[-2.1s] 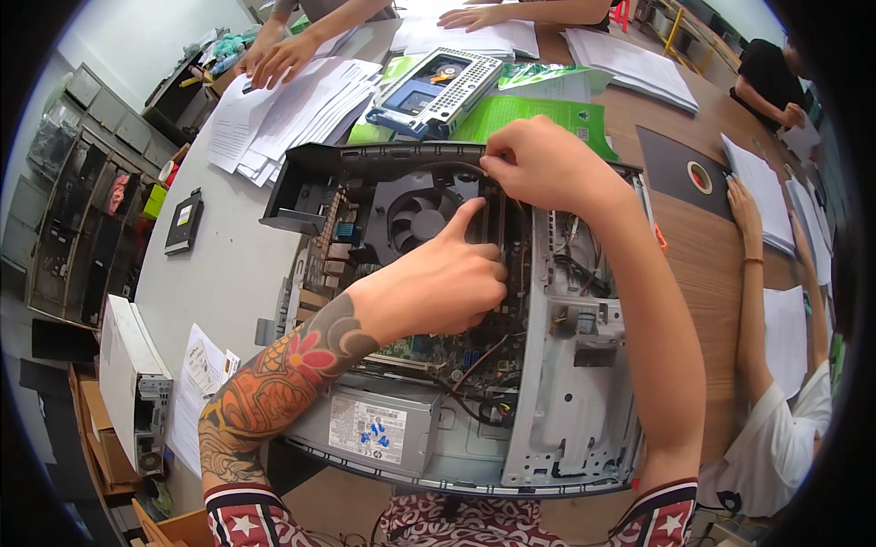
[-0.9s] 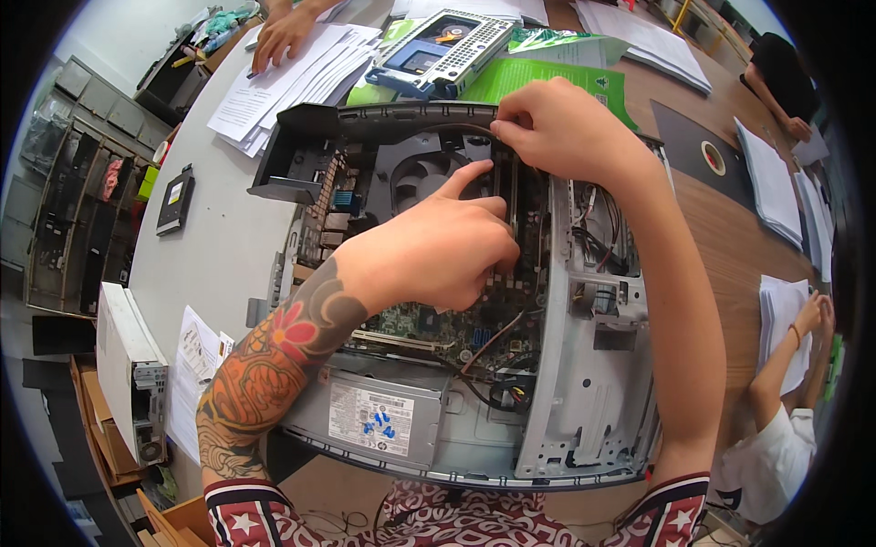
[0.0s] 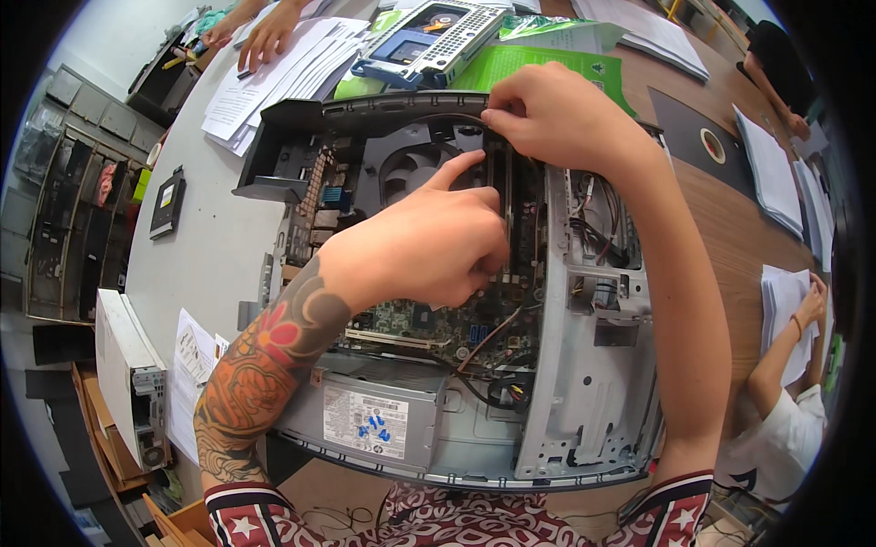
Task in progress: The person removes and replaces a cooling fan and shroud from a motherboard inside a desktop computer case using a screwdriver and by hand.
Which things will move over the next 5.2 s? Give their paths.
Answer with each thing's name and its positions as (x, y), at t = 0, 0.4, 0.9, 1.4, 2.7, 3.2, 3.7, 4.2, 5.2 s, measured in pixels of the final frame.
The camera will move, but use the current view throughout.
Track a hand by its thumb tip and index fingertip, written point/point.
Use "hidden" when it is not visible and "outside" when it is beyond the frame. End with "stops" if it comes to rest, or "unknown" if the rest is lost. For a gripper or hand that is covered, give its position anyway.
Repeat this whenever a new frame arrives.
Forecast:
left hand: (468, 273)/(471, 272) (471, 279)/(469, 277) (477, 277)/(477, 264) (479, 275)/(474, 263) (467, 184)/(462, 173) (467, 190)/(463, 180) (489, 228)/(491, 213) (484, 285)/(477, 270) (470, 291)/(476, 282)
right hand: (502, 117)/(504, 118) (505, 118)/(510, 123) (505, 122)/(507, 126) (494, 124)/(500, 120) (516, 131)/(511, 106) (523, 120)/(508, 92) (509, 111)/(499, 90) (515, 118)/(500, 99) (524, 124)/(509, 100)

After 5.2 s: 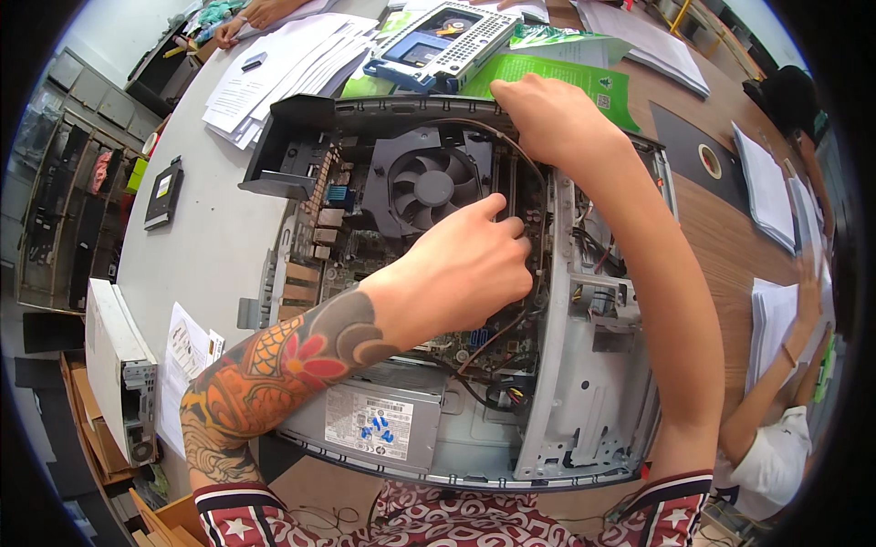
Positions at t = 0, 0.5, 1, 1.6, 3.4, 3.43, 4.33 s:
left hand: (471, 294)/(478, 285) (469, 285)/(476, 276) (489, 291)/(496, 271) (478, 279)/(495, 277) (492, 265)/(520, 256) (493, 265)/(520, 257) (456, 268)/(480, 265)
right hand: (529, 133)/(516, 108) (522, 137)/(514, 115) (515, 136)/(510, 124) (514, 136)/(512, 124) (515, 136)/(524, 114) (514, 136)/(525, 115) (466, 136)/(468, 120)

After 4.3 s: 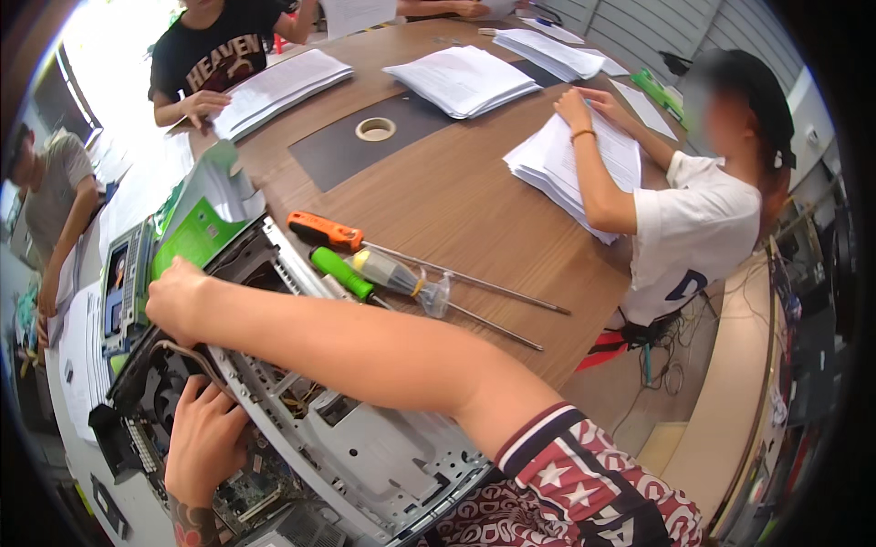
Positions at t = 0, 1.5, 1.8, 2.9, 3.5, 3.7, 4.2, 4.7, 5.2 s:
left hand: (244, 433)/(253, 417) (244, 433)/(255, 416) (245, 434)/(254, 414) (265, 422)/(262, 404) (266, 426)/(258, 412) (269, 423)/(258, 410) (275, 420)/(261, 408) (274, 420)/(259, 411) (260, 435)/(252, 418)
right hand: (185, 335)/(180, 320) (188, 333)/(185, 316) (184, 335)/(177, 319) (174, 324)/(182, 286) (162, 323)/(184, 281) (163, 327)/(193, 290) (167, 327)/(193, 293) (169, 328)/(195, 295) (162, 324)/(190, 294)

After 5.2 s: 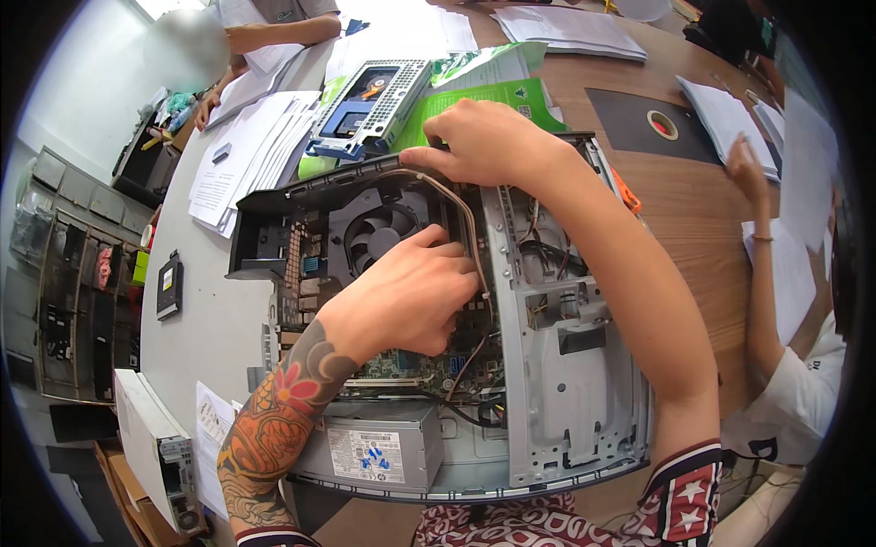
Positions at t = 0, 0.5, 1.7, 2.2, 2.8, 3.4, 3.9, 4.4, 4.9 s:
left hand: (443, 319)/(447, 299) (451, 321)/(450, 294) (454, 328)/(458, 305) (453, 328)/(457, 303) (454, 327)/(457, 302) (465, 320)/(458, 301) (469, 315)/(457, 300) (460, 314)/(456, 300) (452, 310)/(456, 305)
right hand: (410, 160)/(451, 152) (413, 160)/(453, 153) (411, 161)/(452, 153) (409, 161)/(451, 153) (406, 165)/(453, 159) (406, 163)/(452, 157) (409, 163)/(449, 152) (420, 164)/(448, 159) (455, 179)/(443, 158)

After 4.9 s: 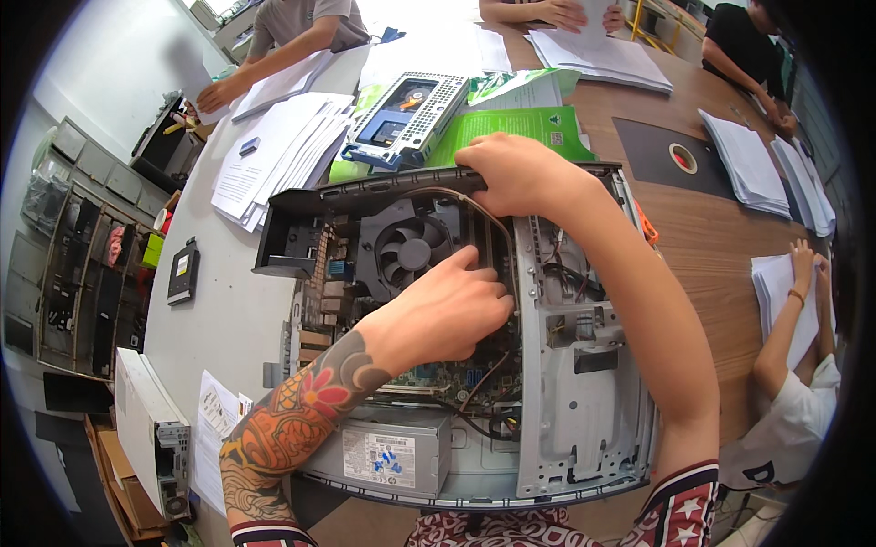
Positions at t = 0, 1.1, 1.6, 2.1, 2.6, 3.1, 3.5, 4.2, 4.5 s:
left hand: (471, 324)/(476, 319) (469, 337)/(486, 322) (471, 336)/(489, 319) (470, 336)/(486, 319) (470, 334)/(486, 320) (470, 334)/(490, 317) (471, 333)/(485, 317) (491, 325)/(478, 317) (491, 326)/(482, 319)
right hand: (485, 197)/(474, 176) (481, 176)/(468, 163) (485, 175)/(466, 159) (479, 167)/(467, 155) (479, 169)/(468, 156) (475, 169)/(464, 153) (480, 171)/(469, 153) (491, 193)/(461, 161) (476, 194)/(469, 170)

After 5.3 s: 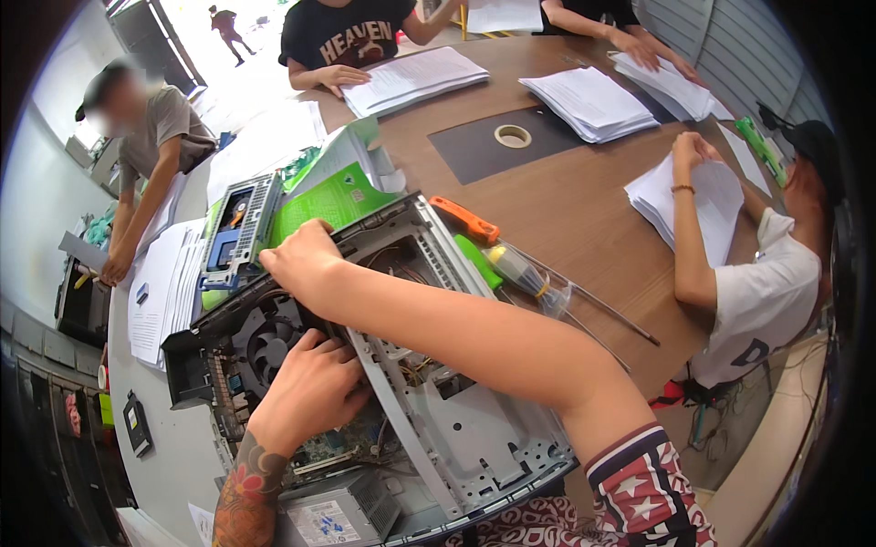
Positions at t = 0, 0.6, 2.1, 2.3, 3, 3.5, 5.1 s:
left hand: (366, 388)/(362, 374) (360, 389)/(366, 373) (378, 389)/(379, 371) (376, 389)/(376, 377) stops
right hand: (299, 279)/(285, 257) (301, 281)/(294, 263) (336, 254)/(313, 245) (336, 258)/(311, 246) (338, 259)/(313, 247) (338, 259)/(314, 248) (328, 258)/(313, 251)

